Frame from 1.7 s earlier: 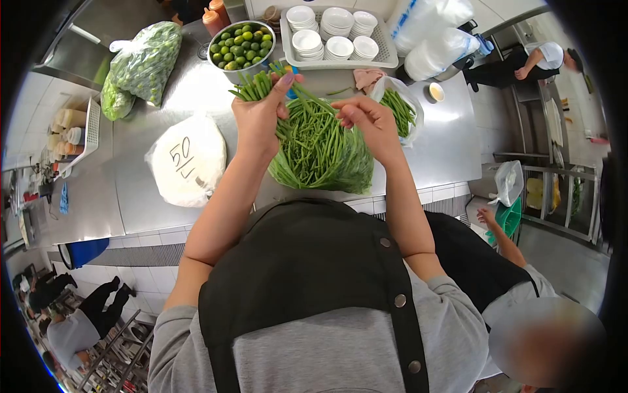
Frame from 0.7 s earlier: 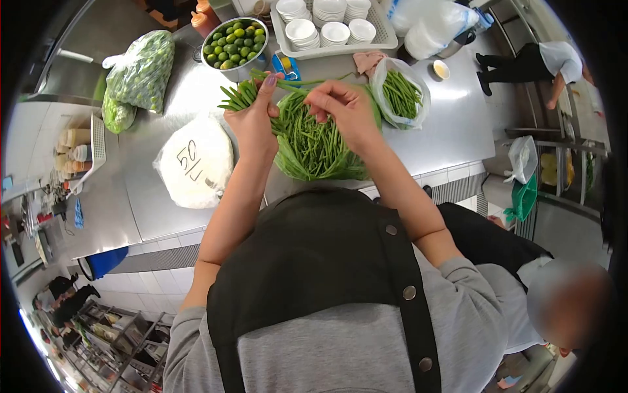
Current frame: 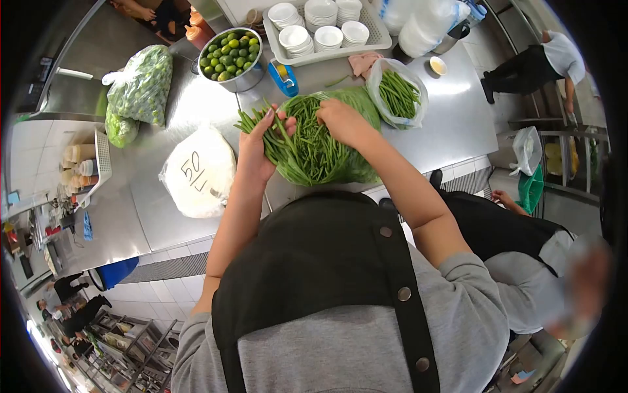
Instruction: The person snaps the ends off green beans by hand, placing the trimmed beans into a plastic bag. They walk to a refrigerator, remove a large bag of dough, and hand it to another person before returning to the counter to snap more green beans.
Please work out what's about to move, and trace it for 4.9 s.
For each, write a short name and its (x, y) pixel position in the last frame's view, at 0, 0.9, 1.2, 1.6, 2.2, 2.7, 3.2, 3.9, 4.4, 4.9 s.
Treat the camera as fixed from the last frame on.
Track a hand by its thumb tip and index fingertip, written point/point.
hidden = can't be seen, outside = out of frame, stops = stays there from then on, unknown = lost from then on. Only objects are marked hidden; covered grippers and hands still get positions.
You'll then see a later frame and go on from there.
bunch of green beans: (263, 126) (290, 127) (283, 133) (271, 126) (259, 132) (277, 144) (291, 178) (313, 161) (395, 89) hidden
left hand: (269, 112)/(273, 109) (317, 132)/(311, 127) (313, 139)/(306, 139) (292, 118)/(293, 125) (274, 118)/(277, 127) (282, 131)/(285, 137) (310, 188)/(305, 186) (325, 181)/(326, 173) (295, 200)/(292, 209) (214, 238)/(219, 241)
right hand: (329, 123)/(321, 122) (311, 117)/(310, 116) (312, 118)/(320, 117) (313, 136)/(313, 148) (297, 151)/(299, 151) (305, 154)/(314, 159) (309, 159)/(306, 157) (307, 140)/(304, 155) (393, 84)/(408, 78) (354, 87)/(364, 65)

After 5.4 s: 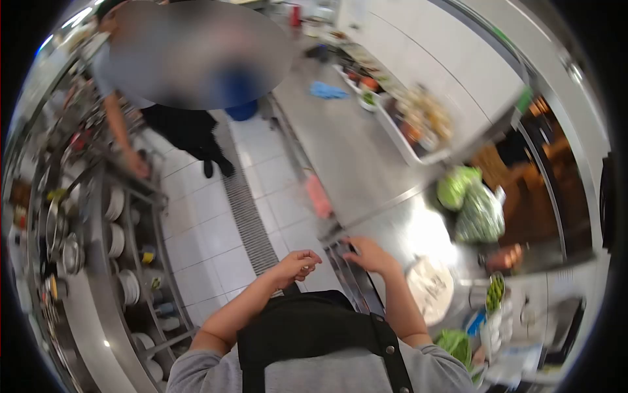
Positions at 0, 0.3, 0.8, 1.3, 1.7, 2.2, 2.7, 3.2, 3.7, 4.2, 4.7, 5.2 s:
left hand: (317, 261)/(319, 263) (263, 220)/(266, 224) (240, 119)/(240, 123) (175, 79)/(175, 81) (168, 49)/(168, 52) (158, 93)/(157, 94) (162, 47)/(162, 48) (180, 37)/(180, 38) (206, 3)/(205, 5) outside outside outside
right hand: (346, 257)/(345, 240) (296, 227)/(294, 216) (256, 93)/(254, 95) (217, 66)/(217, 68) (237, 88)/(240, 90) (202, 44)/(202, 45) (204, 45)/(206, 45) (216, 25)/(217, 25) (211, 19)/(212, 20) (211, 4)/(213, 5) outside outside

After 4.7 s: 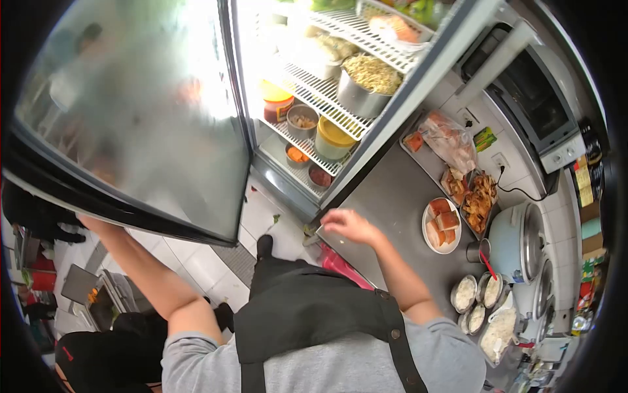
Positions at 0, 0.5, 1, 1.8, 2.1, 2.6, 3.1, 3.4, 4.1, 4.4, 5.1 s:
glass refrigerator door: (137, 123) (149, 141) (143, 111) (136, 63) (154, 63) stops
plain bag of white dough: hidden hidden hidden (335, 42) (338, 70) (288, 128) (271, 135) (298, 148) (312, 149) (308, 143) (281, 131)
left hand: (86, 177)/(87, 169) (87, 136)/(89, 138) (85, 123)/(88, 128) (48, 157)/(59, 153) (195, 88)/(207, 94) (274, 111)/(300, 111) (262, 120)/(286, 121) (308, 154)/(317, 132) (276, 184)/(310, 134) (275, 168)/(300, 135) (260, 102)/(280, 105)
right hand: (327, 228)/(325, 224) (351, 33)/(356, 33) (368, 20)/(369, 23) (396, 21)/(392, 17) (381, 72)/(372, 65) (328, 124)/(338, 116) (249, 150)/(275, 114) (310, 142)/(313, 129) (326, 144)/(313, 133) (327, 138)/(310, 125) (307, 152)/(300, 150)

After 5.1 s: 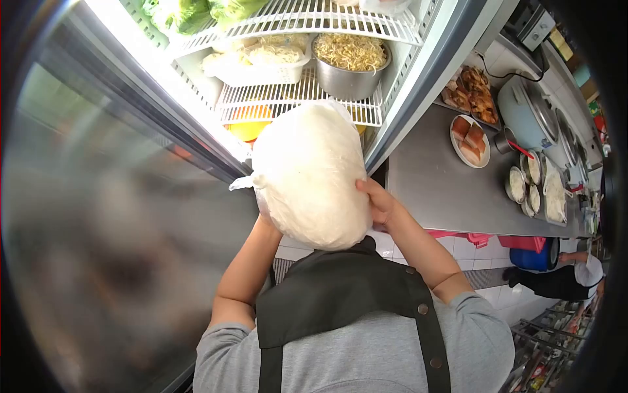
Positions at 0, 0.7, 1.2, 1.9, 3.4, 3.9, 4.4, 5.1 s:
plain bag of white dough: (312, 175) (309, 82) (325, 51) hidden hidden hidden hidden hidden
left hand: (268, 162)/(286, 146) (273, 83)/(278, 74) (290, 39)/(266, 42) (446, 265)/(447, 263) (516, 263)/(513, 260) (540, 259)/(538, 258) (555, 263)/(554, 262) (566, 252)/(565, 252)
right hand: (358, 179)/(338, 176) (342, 38)/(350, 33) (352, 38)/(357, 24) (500, 249)/(500, 234) (476, 340)/(473, 341) (525, 322)/(524, 321) (522, 319)/(521, 319) (553, 298)/(553, 297)

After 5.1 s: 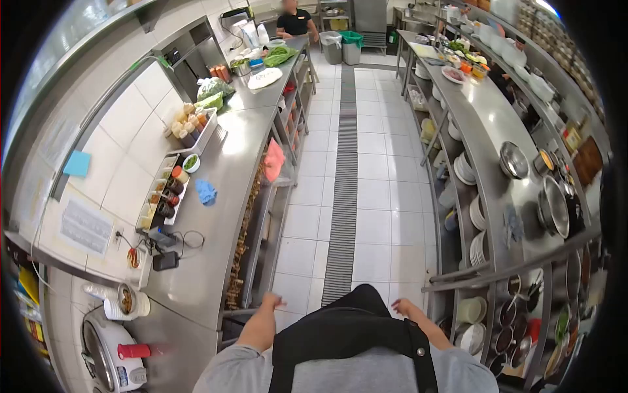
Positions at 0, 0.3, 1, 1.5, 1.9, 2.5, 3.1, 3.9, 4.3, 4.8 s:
left hand: (282, 295)/(282, 295) (301, 206)/(297, 205) (293, 173)/(291, 175) (300, 71)/(299, 72) (218, 39)/(207, 41) (271, 76)/(260, 77) stops
right hand: (393, 308)/(390, 306) (399, 278)/(399, 279) (374, 129)/(377, 128) (381, 117)/(386, 119) (394, 91)/(396, 91) (371, 95)/(372, 96) (353, 82)/(354, 83) (365, 86)/(366, 87) (362, 86)/(363, 87) (347, 38)/(349, 40)

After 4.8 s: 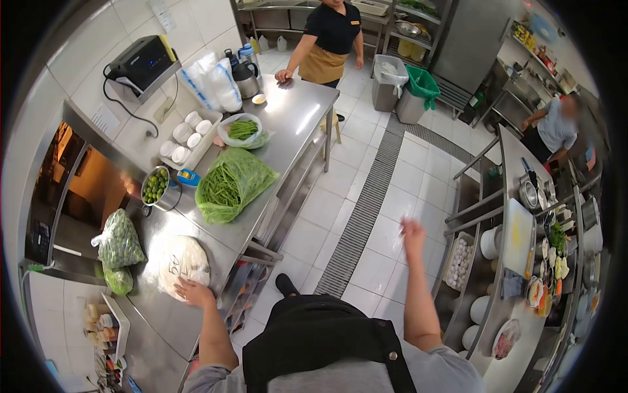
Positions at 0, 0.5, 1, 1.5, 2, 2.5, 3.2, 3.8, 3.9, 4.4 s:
left hand: (189, 282)/(179, 278) (189, 282)/(179, 277) (189, 281)/(177, 276) (190, 281)/(177, 277) (168, 260)/(160, 260) (185, 243)/(176, 239) (185, 223)/(175, 218) (209, 220)/(198, 210) stops

